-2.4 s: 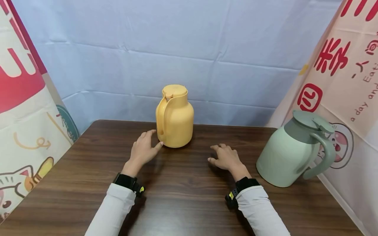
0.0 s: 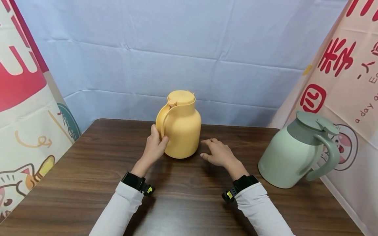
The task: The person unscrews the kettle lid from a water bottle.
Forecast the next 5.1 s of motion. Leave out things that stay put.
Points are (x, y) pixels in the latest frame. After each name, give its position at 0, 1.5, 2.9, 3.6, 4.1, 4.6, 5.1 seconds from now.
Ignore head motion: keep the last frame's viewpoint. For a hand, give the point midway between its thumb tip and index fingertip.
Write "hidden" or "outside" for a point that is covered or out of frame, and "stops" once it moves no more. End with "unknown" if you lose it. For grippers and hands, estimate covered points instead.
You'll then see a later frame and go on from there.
yellow thermos kettle: (181, 130) (190, 149) (193, 154) stops
yellow and white kettle lid: (180, 98) (191, 112) (195, 116) stops
left hand: (168, 133) (173, 151) (177, 156) (178, 156) (178, 155) (181, 154) (181, 162)
right hand: (205, 148) (223, 152) (196, 117) (192, 118) stops

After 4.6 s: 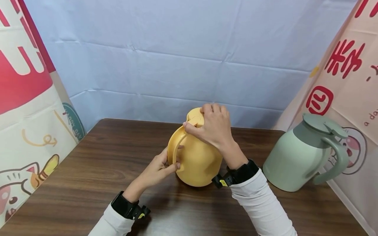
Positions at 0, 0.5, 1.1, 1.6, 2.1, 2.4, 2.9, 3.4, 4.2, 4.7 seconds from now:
left hand: (186, 155) (186, 163) (184, 161) (184, 160) (183, 161) (183, 160) stops
right hand: (198, 119) (199, 119) (203, 121) (207, 122) (206, 122) (214, 124) (228, 120) (224, 112) (212, 107) (200, 106)

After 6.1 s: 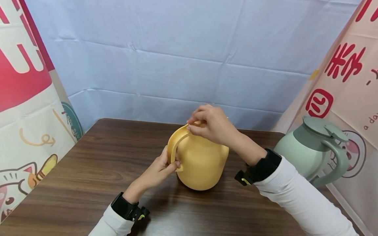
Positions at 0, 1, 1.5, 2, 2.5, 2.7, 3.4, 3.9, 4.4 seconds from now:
right hand: (192, 127) (227, 130) (233, 121) (233, 122) (233, 123) (234, 125) (223, 122) (205, 117) (200, 123)

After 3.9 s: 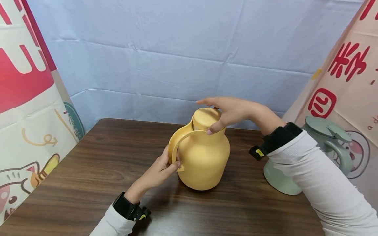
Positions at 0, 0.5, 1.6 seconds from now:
yellow and white kettle lid: (209, 119) (209, 120) (217, 108)
right hand: (205, 117) (201, 123) (209, 108)

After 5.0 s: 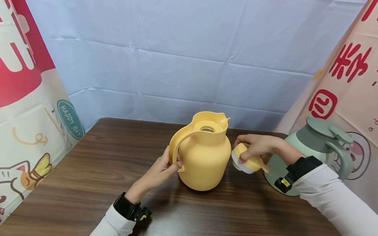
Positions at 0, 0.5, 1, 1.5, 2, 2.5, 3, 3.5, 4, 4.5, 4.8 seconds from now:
yellow and white kettle lid: (247, 158) (246, 156) (247, 157) (247, 163) (247, 170) (247, 169) (244, 174) (240, 179) stops
right hand: (240, 154) (247, 145) (256, 150) (256, 159) (255, 166) (255, 167) (251, 173) (247, 178) stops

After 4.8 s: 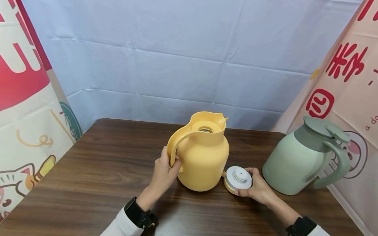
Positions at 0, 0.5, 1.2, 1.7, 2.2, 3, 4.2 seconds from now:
yellow thermos kettle: (201, 159) (201, 159) (201, 145) (200, 137) (201, 131) (203, 124) (201, 125)
yellow and white kettle lid: (237, 180) (237, 180) (230, 165) (227, 154) (226, 146) (225, 137) (225, 138)
left hand: (181, 156) (179, 155) (181, 141) (182, 131) (184, 127) (190, 122) (187, 120)
right hand: (245, 180) (244, 179) (237, 165) (234, 154) (232, 147) (231, 139) (234, 138)

